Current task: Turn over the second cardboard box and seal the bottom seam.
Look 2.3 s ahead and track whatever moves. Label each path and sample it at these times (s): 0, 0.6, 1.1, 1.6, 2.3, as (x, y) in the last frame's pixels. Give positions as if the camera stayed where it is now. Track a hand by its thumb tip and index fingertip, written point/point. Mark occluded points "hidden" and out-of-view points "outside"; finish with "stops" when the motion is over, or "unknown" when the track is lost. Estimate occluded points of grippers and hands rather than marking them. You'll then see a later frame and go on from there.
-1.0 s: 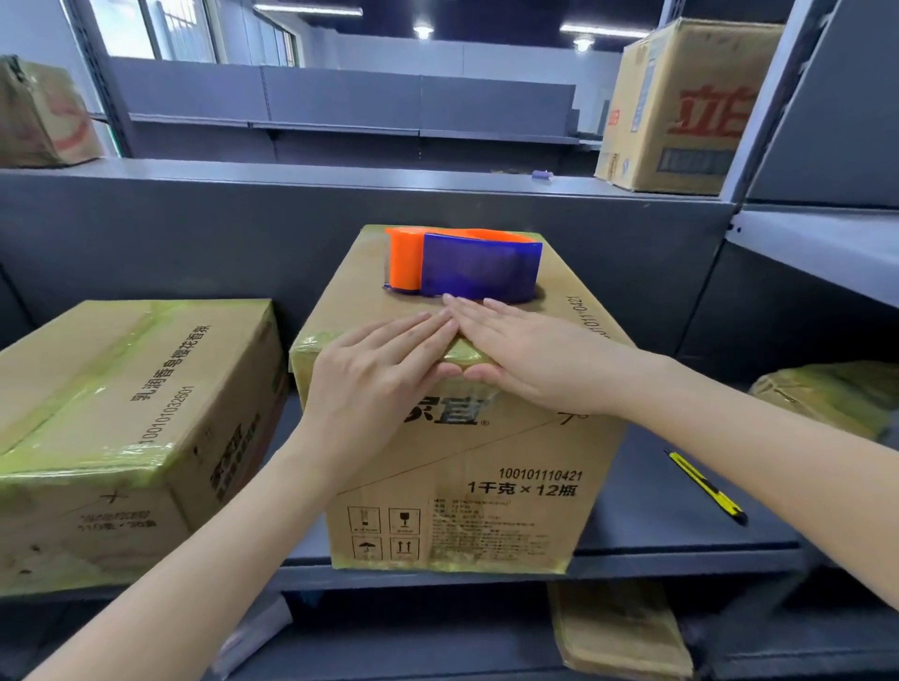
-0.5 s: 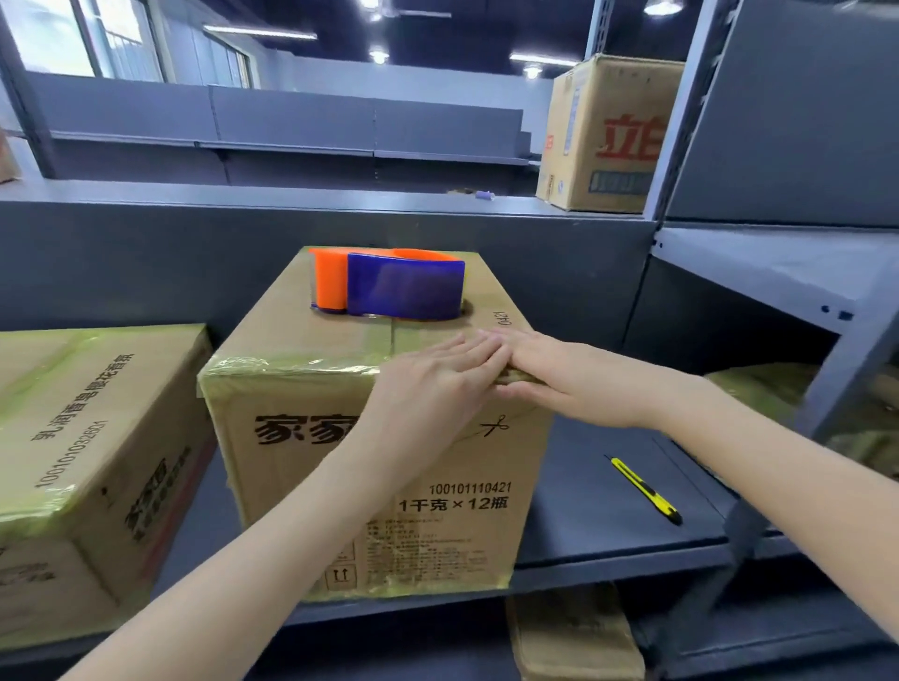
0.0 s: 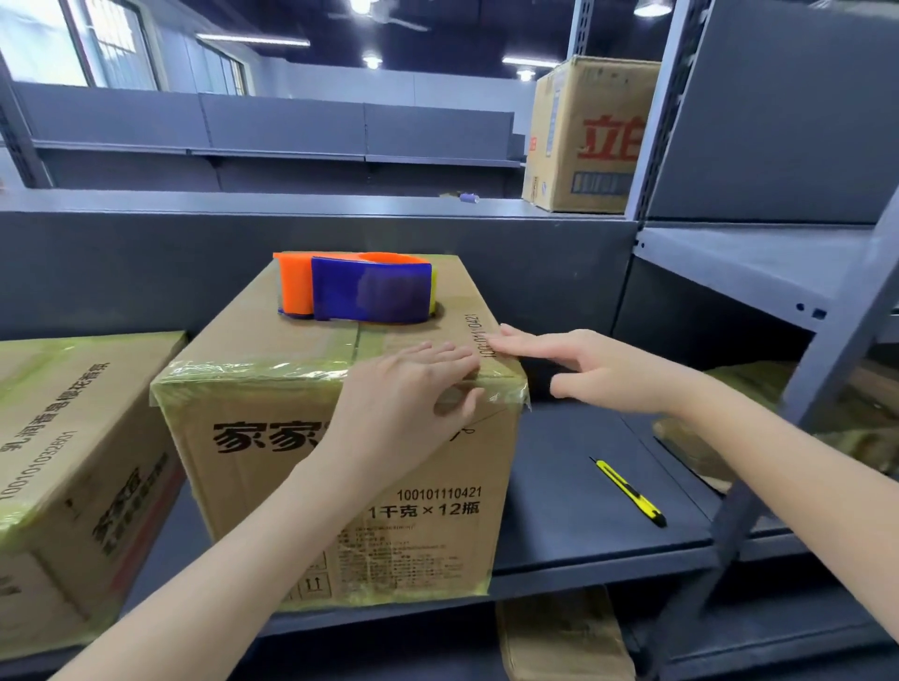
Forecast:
left hand: (477, 391)/(479, 367) (502, 392)/(503, 367) (510, 382)/(497, 362) (401, 397)/(390, 333) (353, 391)/(340, 347)
right hand: (550, 386)/(479, 345) (507, 397)/(481, 342) (503, 390)/(477, 348) (433, 402)/(395, 334) (412, 377)/(392, 351)

